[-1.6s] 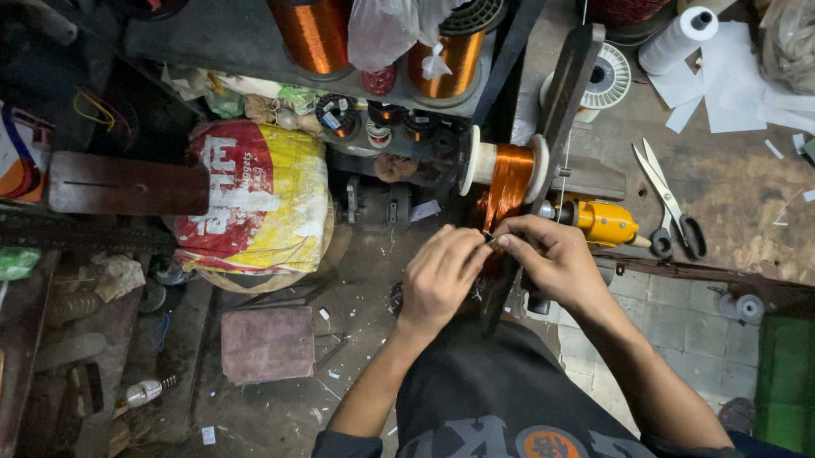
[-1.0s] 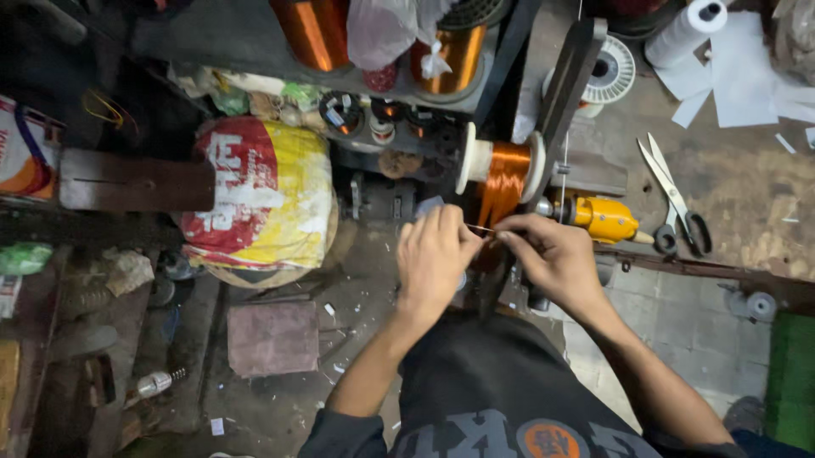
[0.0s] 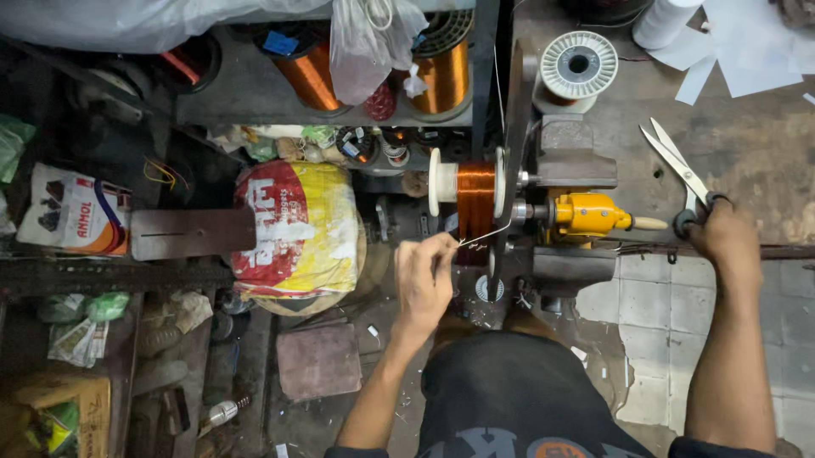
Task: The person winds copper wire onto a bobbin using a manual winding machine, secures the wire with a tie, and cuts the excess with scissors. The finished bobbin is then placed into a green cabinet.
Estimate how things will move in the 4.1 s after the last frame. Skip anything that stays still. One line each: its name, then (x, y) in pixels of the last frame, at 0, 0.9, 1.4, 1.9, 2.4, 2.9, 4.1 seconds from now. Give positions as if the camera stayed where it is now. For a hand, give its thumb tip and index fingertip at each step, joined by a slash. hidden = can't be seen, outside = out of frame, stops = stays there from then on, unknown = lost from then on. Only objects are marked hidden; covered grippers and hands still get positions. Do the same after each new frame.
black-handled scissors: (691, 181) (510, 332) (474, 288) (472, 287) (654, 342) (738, 172) (654, 190)
white tying thread: (484, 235) (480, 243) (482, 242) (481, 244) (539, 237) (614, 138) (602, 141)
left hand: (457, 251)/(450, 241) (446, 250)/(429, 241) (448, 256)/(433, 246) (444, 257)/(428, 257) (557, 286)/(556, 272) (706, 235)/(700, 228) (432, 291)/(447, 282)
right hand: (688, 223)/(715, 208) (542, 398)/(504, 358) (468, 337)/(463, 304) (476, 347)/(473, 318) (697, 430)/(645, 337) (746, 214)/(758, 171) (491, 312)/(501, 279)

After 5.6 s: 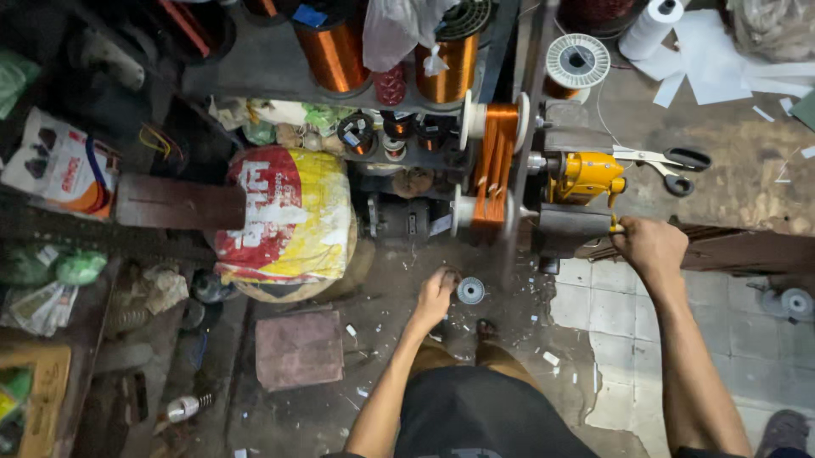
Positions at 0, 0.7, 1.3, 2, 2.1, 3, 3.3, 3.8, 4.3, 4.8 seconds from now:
winding frame with copper coil: (494, 168) (494, 151) (500, 158) (497, 146) (499, 148) (498, 147) (496, 158) stops
yellow crank with wooden handle: (618, 228) (666, 224) (644, 137) (664, 222) (680, 193) (663, 226) (669, 128) (627, 234) (648, 120) (662, 223)
left hand: (451, 273)/(458, 274) (455, 273)/(462, 278) (455, 276)/(461, 282) (452, 291)/(458, 297) (452, 288)/(459, 296) (452, 294)/(458, 301) (453, 293)/(459, 299) (448, 307)/(455, 314) (451, 304)/(456, 309) (451, 310)/(457, 316)
right hand: (619, 234)/(624, 230) (705, 203)/(702, 177) (638, 121)/(651, 133) (688, 201)/(681, 189) (701, 171)/(696, 159) (691, 207)/(682, 198) (680, 125)/(679, 111) (636, 224)/(637, 218) (657, 121)/(659, 112) (685, 212)/(678, 207)

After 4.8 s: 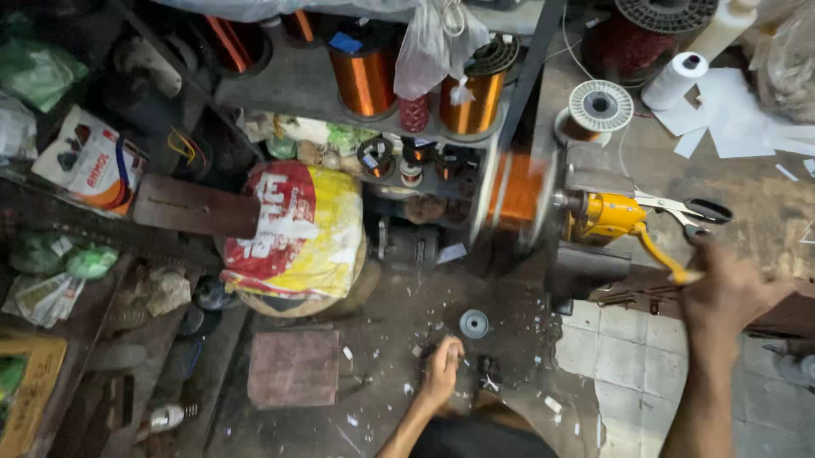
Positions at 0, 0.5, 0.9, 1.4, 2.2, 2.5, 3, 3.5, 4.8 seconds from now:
winding frame with copper coil: (516, 193) (516, 192) (511, 183) (515, 174) (511, 190) (510, 193) (514, 179) (513, 193) (519, 179)
yellow crank with wooden handle: (683, 276) (642, 226) (697, 258) (641, 223) (642, 210) (654, 282) (661, 179) (676, 278) (698, 176)
right hand: (708, 268)/(701, 261) (649, 218)/(647, 212) (717, 254)/(710, 247) (647, 230)/(646, 224) (646, 203)/(648, 202) (672, 274)/(669, 267) (677, 177)/(674, 168) (698, 260)/(691, 253) (708, 180)/(706, 164)

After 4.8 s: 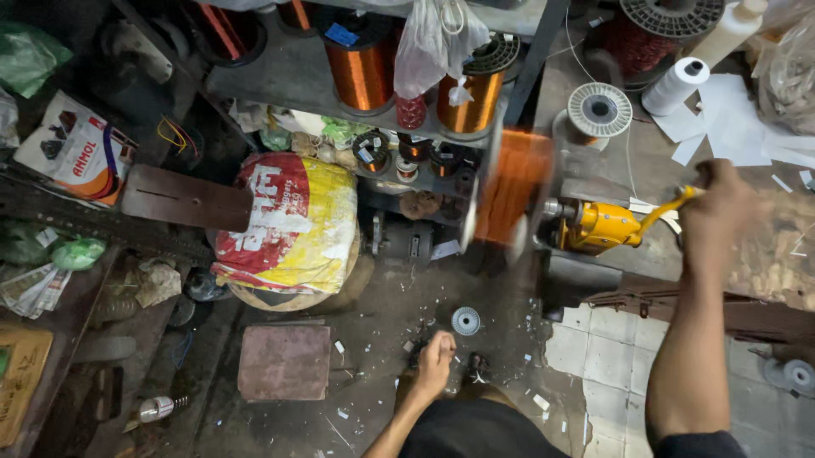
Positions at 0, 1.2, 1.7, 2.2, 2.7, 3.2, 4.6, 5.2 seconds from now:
winding frame with copper coil: (512, 187) (500, 208) (499, 199) (501, 206) (498, 202) (504, 191) (502, 197) (502, 206)
yellow crank with wooden handle: (690, 192) (680, 192) (624, 258) (695, 248) (636, 210) (643, 295) (647, 295) (684, 190)
right hand: (701, 196)/(699, 181) (691, 188)/(696, 172) (628, 267)/(631, 266) (730, 236)/(737, 202) (644, 201)/(642, 202) (658, 290)/(649, 274) (660, 279)/(655, 273) (688, 189)/(683, 181)

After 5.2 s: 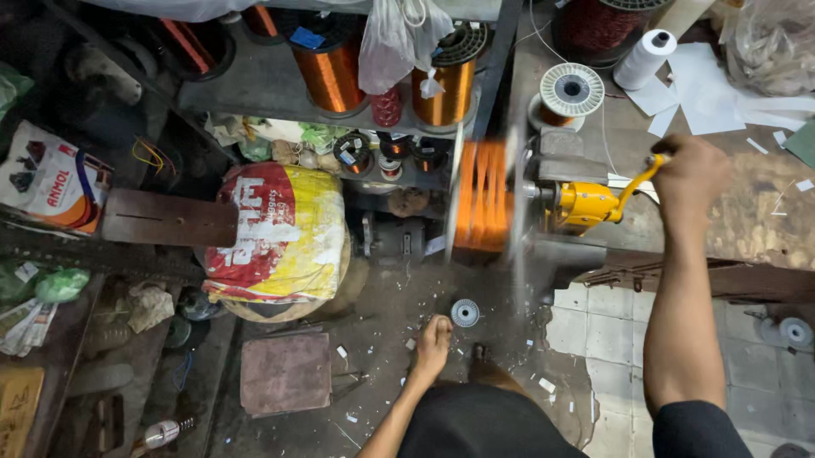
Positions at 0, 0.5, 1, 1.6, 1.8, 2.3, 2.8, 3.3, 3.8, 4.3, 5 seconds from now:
winding frame with copper coil: (484, 195) (488, 176) (486, 191) (487, 191) (486, 176) (484, 192) (488, 202) (484, 189) (486, 188) (484, 196) (490, 174)
yellow crank with wooden handle: (660, 160) (616, 213) (659, 263) (626, 176) (613, 211) (675, 236) (625, 180) (614, 261) (676, 214) (653, 158) (617, 216)
left hand: (444, 320)/(449, 328) (441, 324)/(446, 332) (443, 330)/(447, 335) (443, 329)/(448, 338) (442, 342)/(447, 350) (443, 327)/(447, 334) (445, 317)/(450, 328) stops
right hand: (663, 159)/(658, 152) (618, 212)/(620, 217) (674, 266)/(664, 256) (639, 170)/(641, 177) (620, 214)/(617, 210) (685, 234)/(674, 226) (634, 180)/(631, 176) (620, 259)/(618, 254) (692, 196)/(688, 190) (660, 159)/(652, 152) (610, 204)/(619, 205)

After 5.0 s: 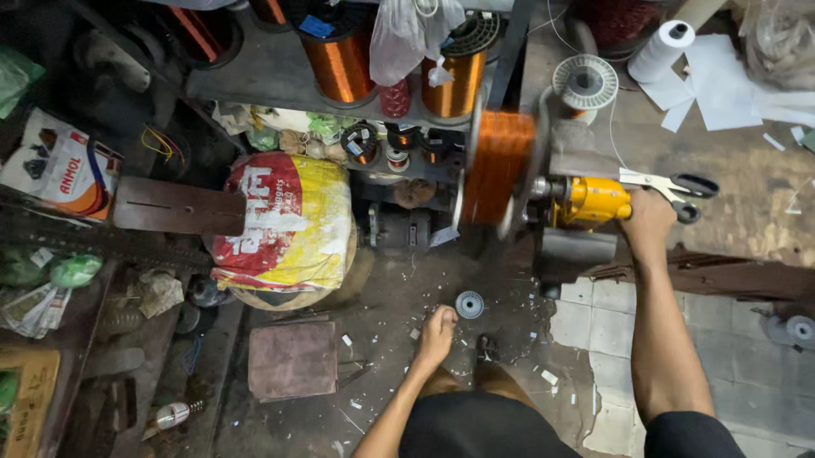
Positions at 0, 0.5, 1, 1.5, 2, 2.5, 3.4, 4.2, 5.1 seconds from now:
winding frame with copper coil: (498, 167) (485, 166) (485, 178) (487, 166) (486, 190) (492, 181) (487, 178) (488, 179) (457, 190)
yellow crank with wooden handle: (625, 211) (624, 256) (681, 201) (657, 151) (635, 162) (621, 209) (617, 216) (629, 227) (629, 227)
left hand: (450, 312)/(453, 318) (447, 326)/(451, 330) (451, 307)/(457, 313) (448, 306)/(453, 312) (450, 309)/(452, 314) (449, 303)/(453, 309) (452, 305)/(454, 307) (431, 227)/(434, 216) (452, 214)/(452, 210)
right hand: (618, 199)/(628, 200) (640, 254)/(641, 261) (685, 208)/(671, 189) (655, 151)/(658, 137) (641, 161)/(638, 148) (616, 192)/(621, 189) (623, 229)/(623, 224) (451, 316)/(444, 311) (678, 222)/(675, 217)

